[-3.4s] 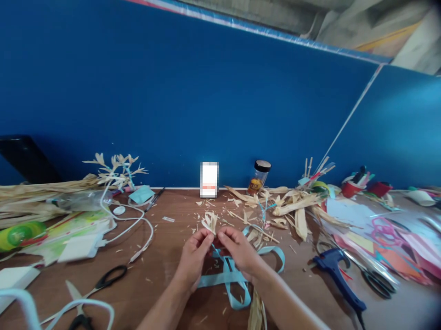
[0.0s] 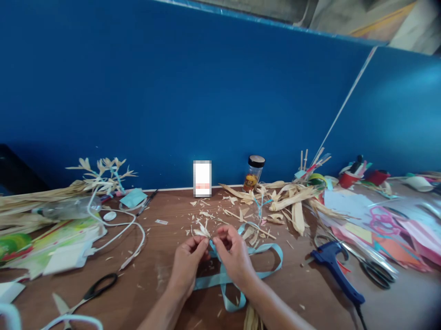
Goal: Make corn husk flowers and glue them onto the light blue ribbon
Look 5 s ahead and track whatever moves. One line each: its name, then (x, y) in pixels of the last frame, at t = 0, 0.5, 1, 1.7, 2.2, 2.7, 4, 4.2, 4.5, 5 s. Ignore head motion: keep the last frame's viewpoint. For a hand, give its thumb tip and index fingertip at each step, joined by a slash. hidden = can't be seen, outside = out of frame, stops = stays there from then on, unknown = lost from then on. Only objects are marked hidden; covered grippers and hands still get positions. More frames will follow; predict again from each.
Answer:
corn husk flower: (205, 231) (207, 229) (206, 229) (208, 233) (208, 234) (215, 228) (211, 230) stops
left hand: (208, 239)/(208, 244) (210, 240)/(210, 240) (210, 240)/(211, 241) (213, 242)/(211, 248) (212, 243)/(212, 247) (204, 239)/(214, 236) (211, 241)/(211, 245) stops
right hand: (218, 239)/(216, 234) (215, 243)/(209, 236) (212, 243)/(208, 240) (214, 242)/(211, 238) (212, 241)/(212, 238) (218, 236)/(219, 234) (215, 239)/(214, 239) (214, 240)/(215, 241) (213, 239)/(215, 241) (214, 242)/(212, 242)

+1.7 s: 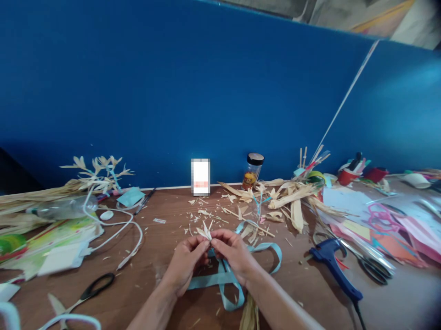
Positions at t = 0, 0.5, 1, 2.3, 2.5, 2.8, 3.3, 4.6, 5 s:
corn husk flower: (206, 232) (205, 233) (213, 227) (209, 229) (209, 229) (208, 230) (207, 230) (199, 225) (202, 227)
left hand: (210, 241)/(209, 246) (210, 242)/(210, 246) (202, 238)/(212, 235) (209, 240)/(209, 243) (209, 242)/(209, 245) (210, 243)/(211, 243) (209, 240)/(209, 245) (202, 237)/(205, 236) (206, 236)/(209, 240)

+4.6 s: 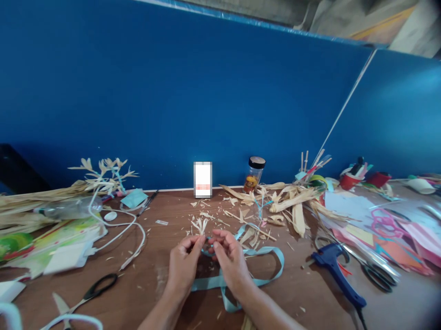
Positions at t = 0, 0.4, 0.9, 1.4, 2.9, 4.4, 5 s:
corn husk flower: (201, 227) (205, 229) (206, 230) (207, 229) (208, 232) (209, 234) (212, 235)
left hand: (205, 239)/(207, 238) (208, 238)/(211, 242) (209, 241)/(213, 245) (210, 243)/(211, 244) (209, 243)/(209, 247) (210, 244)/(210, 247) (211, 246)/(214, 246)
right hand: (214, 243)/(214, 233) (213, 241)/(211, 241) (211, 244)/(207, 251) (210, 245)/(211, 250) (217, 243)/(212, 239) (217, 244)/(215, 240) (219, 241)/(217, 242)

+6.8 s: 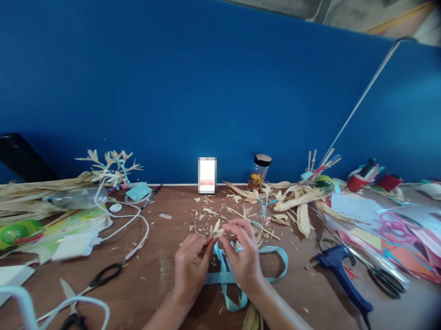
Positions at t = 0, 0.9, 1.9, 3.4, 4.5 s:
right hand: (226, 238)/(223, 228) (218, 250)/(212, 250) (221, 248)/(210, 249) (228, 230)/(228, 241) (227, 241)/(217, 242)

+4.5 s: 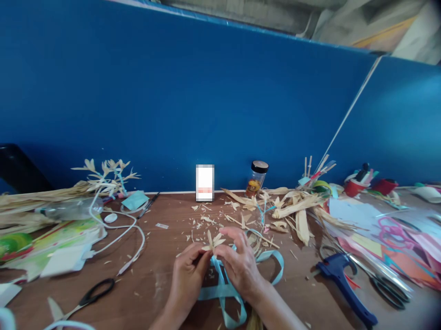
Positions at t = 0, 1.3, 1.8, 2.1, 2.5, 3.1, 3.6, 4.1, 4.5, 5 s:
left hand: (211, 251)/(214, 257) (210, 256)/(215, 253) (210, 252)/(214, 250) (212, 253)/(217, 246) (210, 249)/(216, 246) (211, 249)/(211, 251) (213, 249)/(212, 256) (209, 245)/(211, 248) (209, 246)/(210, 253) (209, 247)/(210, 253)
right hand: (224, 251)/(215, 253) (216, 249)/(216, 256) (214, 251)/(215, 253) (215, 249)/(217, 249) (221, 249)/(221, 249) (219, 249)/(217, 252) (217, 251)/(216, 253) stops

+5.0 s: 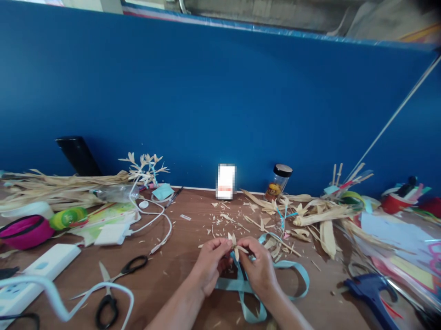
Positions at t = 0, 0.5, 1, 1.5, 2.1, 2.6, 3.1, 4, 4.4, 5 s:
corn husk flower: (235, 246) (236, 243) (237, 241) (240, 236) (235, 237) (233, 236) (228, 233) (226, 240) (229, 238) (232, 238)
left hand: (233, 241)/(232, 247) (233, 240)/(233, 246) (231, 240)/(231, 247) (238, 246)/(238, 240) (237, 247)/(236, 248) (237, 246)/(235, 250) (232, 240)/(232, 249) (235, 246)/(230, 249) (236, 246)/(236, 246) (235, 246)/(233, 251)
right hand: (240, 249)/(237, 251) (240, 248)/(238, 248) (241, 246)/(239, 246) (240, 241)/(243, 237) (238, 243)/(244, 238) (238, 246)/(243, 240) (237, 245)/(240, 237) (233, 248)/(234, 253) stops

